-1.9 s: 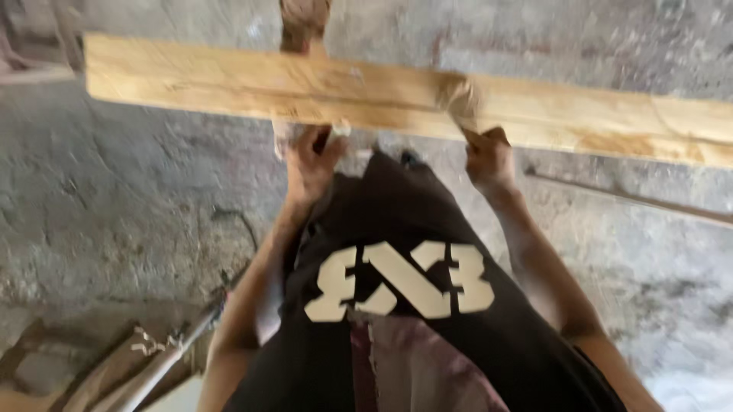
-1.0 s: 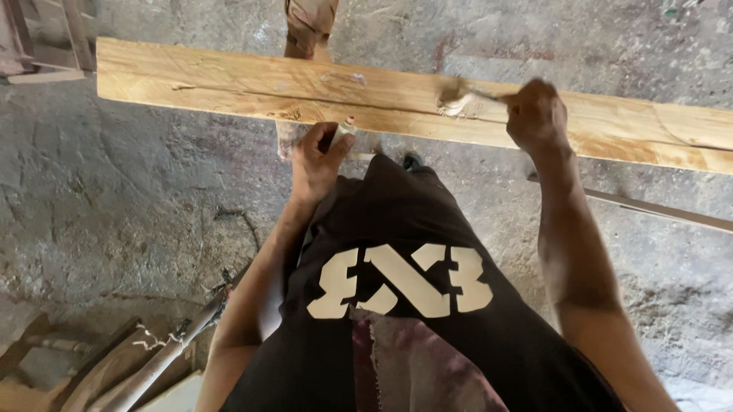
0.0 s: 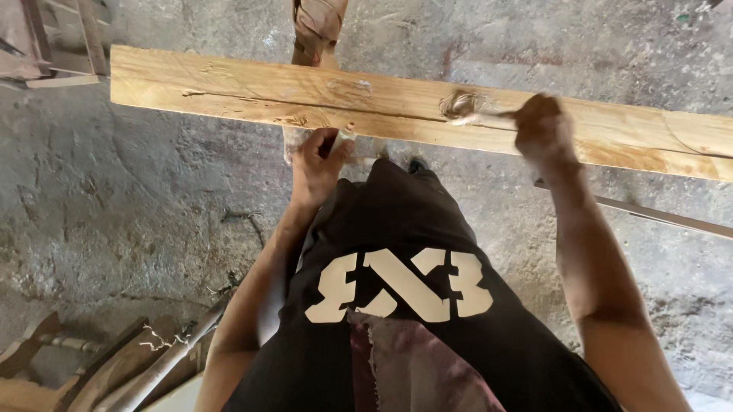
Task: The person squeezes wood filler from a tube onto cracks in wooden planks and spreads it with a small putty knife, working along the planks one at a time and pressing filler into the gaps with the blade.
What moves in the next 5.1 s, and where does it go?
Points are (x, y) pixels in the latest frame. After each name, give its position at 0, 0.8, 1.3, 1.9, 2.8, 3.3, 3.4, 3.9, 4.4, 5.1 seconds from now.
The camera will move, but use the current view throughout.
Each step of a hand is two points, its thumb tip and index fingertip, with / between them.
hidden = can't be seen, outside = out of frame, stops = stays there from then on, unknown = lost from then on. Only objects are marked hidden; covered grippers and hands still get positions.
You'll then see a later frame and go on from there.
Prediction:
small putty knife with dark handle: (502, 116) (494, 134) (497, 146) (299, 132) (43, 4) (61, 76) (46, 83) (99, 187) (190, 236) (315, 196)
small white tube: (342, 141) (342, 141) (271, 166) (96, 206) outside outside stops
left hand: (347, 142)/(339, 135) (346, 145)/(338, 139) (286, 170)/(282, 160) (133, 211)/(124, 200) outside outside outside (23, 75)/(24, 72) (84, 129)/(78, 127) (189, 92)/(180, 89)
right hand: (512, 112)/(497, 114) (491, 144)/(483, 132) (514, 163)/(504, 150) (318, 147)/(307, 137) (54, 16)/(47, 9) (56, 92)/(59, 80) (41, 99)/(43, 87) (90, 205)/(100, 196) (177, 252)/(187, 245) (304, 217)/(312, 212)

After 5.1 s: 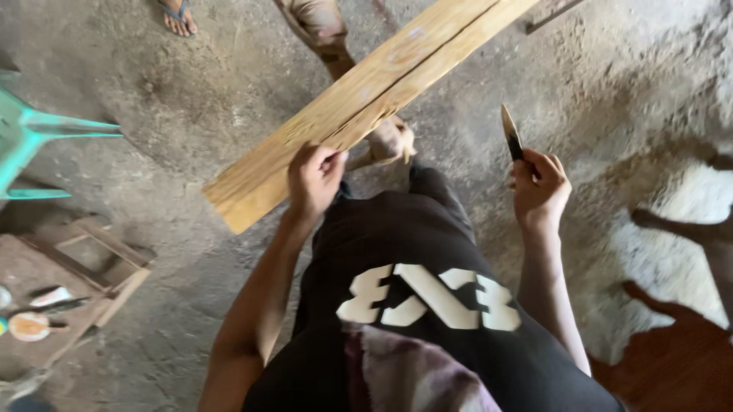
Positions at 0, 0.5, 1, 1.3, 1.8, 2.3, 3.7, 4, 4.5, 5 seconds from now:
small putty knife with dark handle: (512, 138) outside outside outside outside outside (386, 96) (366, 102) (370, 107) (379, 159)
left hand: (343, 153)/(335, 157) (393, 112)/(387, 116) (426, 96)/(423, 97) (434, 95)/(429, 97) (447, 84)/(445, 86) (444, 98)/(439, 95) (352, 199)/(347, 199) (321, 214)/(317, 215) (299, 219)/(295, 218) (280, 210)/(269, 205)
right hand: (521, 164)/(522, 153) outside outside outside outside outside (408, 87)/(399, 85) (389, 93)/(376, 95) (404, 101)/(391, 103) (391, 153)/(382, 149)

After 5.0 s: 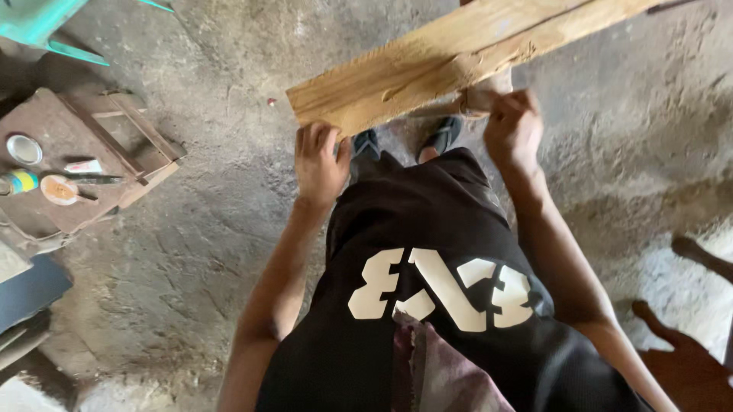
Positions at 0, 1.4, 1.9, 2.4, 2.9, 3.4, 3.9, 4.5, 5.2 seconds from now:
small putty knife with dark handle: (472, 111) (471, 110) (463, 104) (499, 70) (453, 86) (494, 72) (487, 29) (477, 62) (463, 35)
left hand: (348, 140)/(339, 132) (353, 156)/(337, 134) (356, 155)/(341, 126) (356, 157)/(342, 125) (356, 157)/(341, 122) (357, 156)/(338, 121) (354, 154)/(336, 120) (353, 153)/(335, 126) (362, 152)/(344, 120)
right hand: (489, 108)/(480, 100) (501, 108)/(495, 122) (483, 108)/(469, 100) (511, 86)/(500, 78) (458, 106)/(454, 100) (511, 76)/(503, 88) (503, 25)/(491, 41) (495, 58)/(487, 61) (488, 41)/(464, 34)

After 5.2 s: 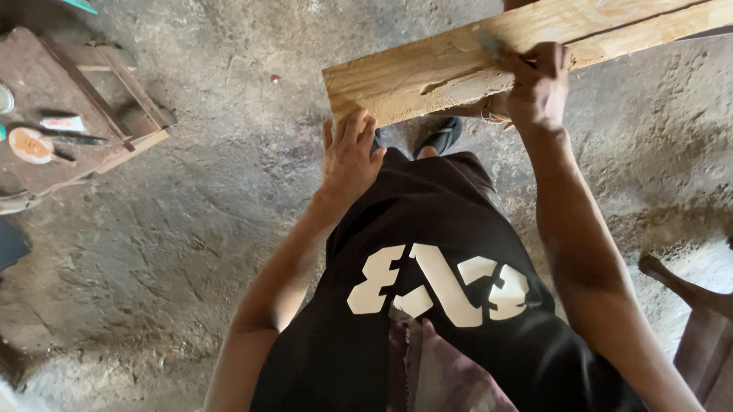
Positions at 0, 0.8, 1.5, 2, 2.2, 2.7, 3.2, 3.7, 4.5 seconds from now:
small putty knife with dark handle: (500, 51) (458, 96) (666, 50) outside (682, 8) (609, 59) (506, 85) (451, 71) (470, 75)
left hand: (384, 152)/(372, 119) (386, 153)/(376, 121) (382, 126)/(371, 134) (459, 134)/(449, 143) (447, 142)/(441, 148) (441, 148)/(440, 151) (402, 147)/(389, 133) (384, 153)/(370, 122) (386, 155)/(371, 125)
right hand: (523, 61)/(502, 51) (461, 109)/(452, 89) (676, 67)/(674, 56) (714, 8)/outside (706, 4)/(688, 2) (636, 68)/(629, 62) (533, 95)/(524, 84) (479, 58)/(463, 68) (479, 64)/(474, 83)

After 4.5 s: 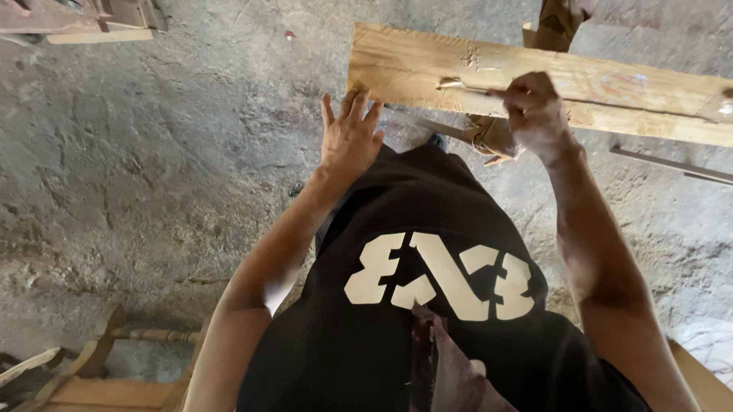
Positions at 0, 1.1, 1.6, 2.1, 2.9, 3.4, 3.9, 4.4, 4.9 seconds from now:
small putty knife with dark handle: (483, 90) (491, 94) (441, 138) (470, 118) (417, 129) (413, 110) (386, 151) (393, 161) (377, 141)
left hand: (380, 136)/(378, 101) (377, 144)/(380, 108) (367, 152)/(374, 116) (369, 150)/(376, 112) (360, 145)/(361, 109) (337, 117)/(361, 61) (333, 118)/(359, 69) (332, 91)/(327, 90) (334, 114)/(350, 46)
right hand: (494, 85)/(484, 100) (513, 114)/(502, 100) (454, 154)/(451, 138) (479, 139)/(475, 128) (425, 142)/(422, 126) (399, 141)/(415, 124) (378, 168)/(384, 159) (388, 176)/(392, 173) (382, 164)/(387, 147)

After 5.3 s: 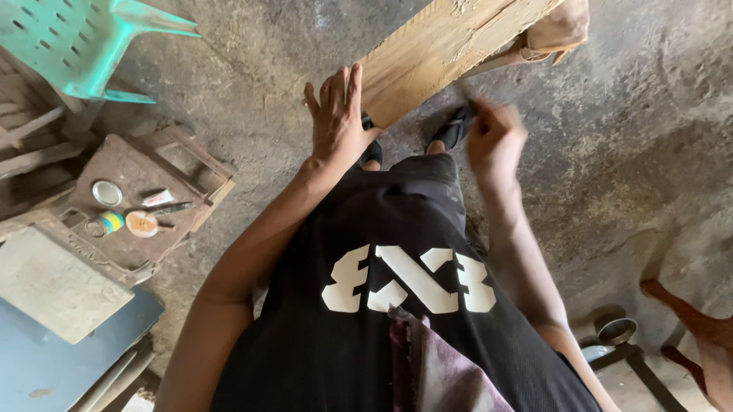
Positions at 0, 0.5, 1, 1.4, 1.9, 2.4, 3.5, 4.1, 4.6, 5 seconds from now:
small putty knife with dark handle: (470, 98) (500, 57) (478, 58) (459, 81) (498, 43) (501, 32) (481, 65) (490, 52) (504, 46) (460, 67)
left hand: (382, 135)/(353, 65) (386, 133)/(355, 61) (387, 134)/(354, 61) (388, 134)/(354, 60) (389, 134)/(354, 58) (385, 135)/(349, 61) (378, 128)/(335, 59) (383, 133)/(343, 59) stops
right hand: (481, 113)/(470, 97) (513, 80)/(504, 60) (495, 75)/(487, 63) (484, 98)/(475, 82) (530, 62)/(514, 43) (531, 37)/(513, 38) (507, 68)/(489, 62) (504, 84)/(494, 63) (523, 76)/(515, 57) (479, 101)/(470, 77)

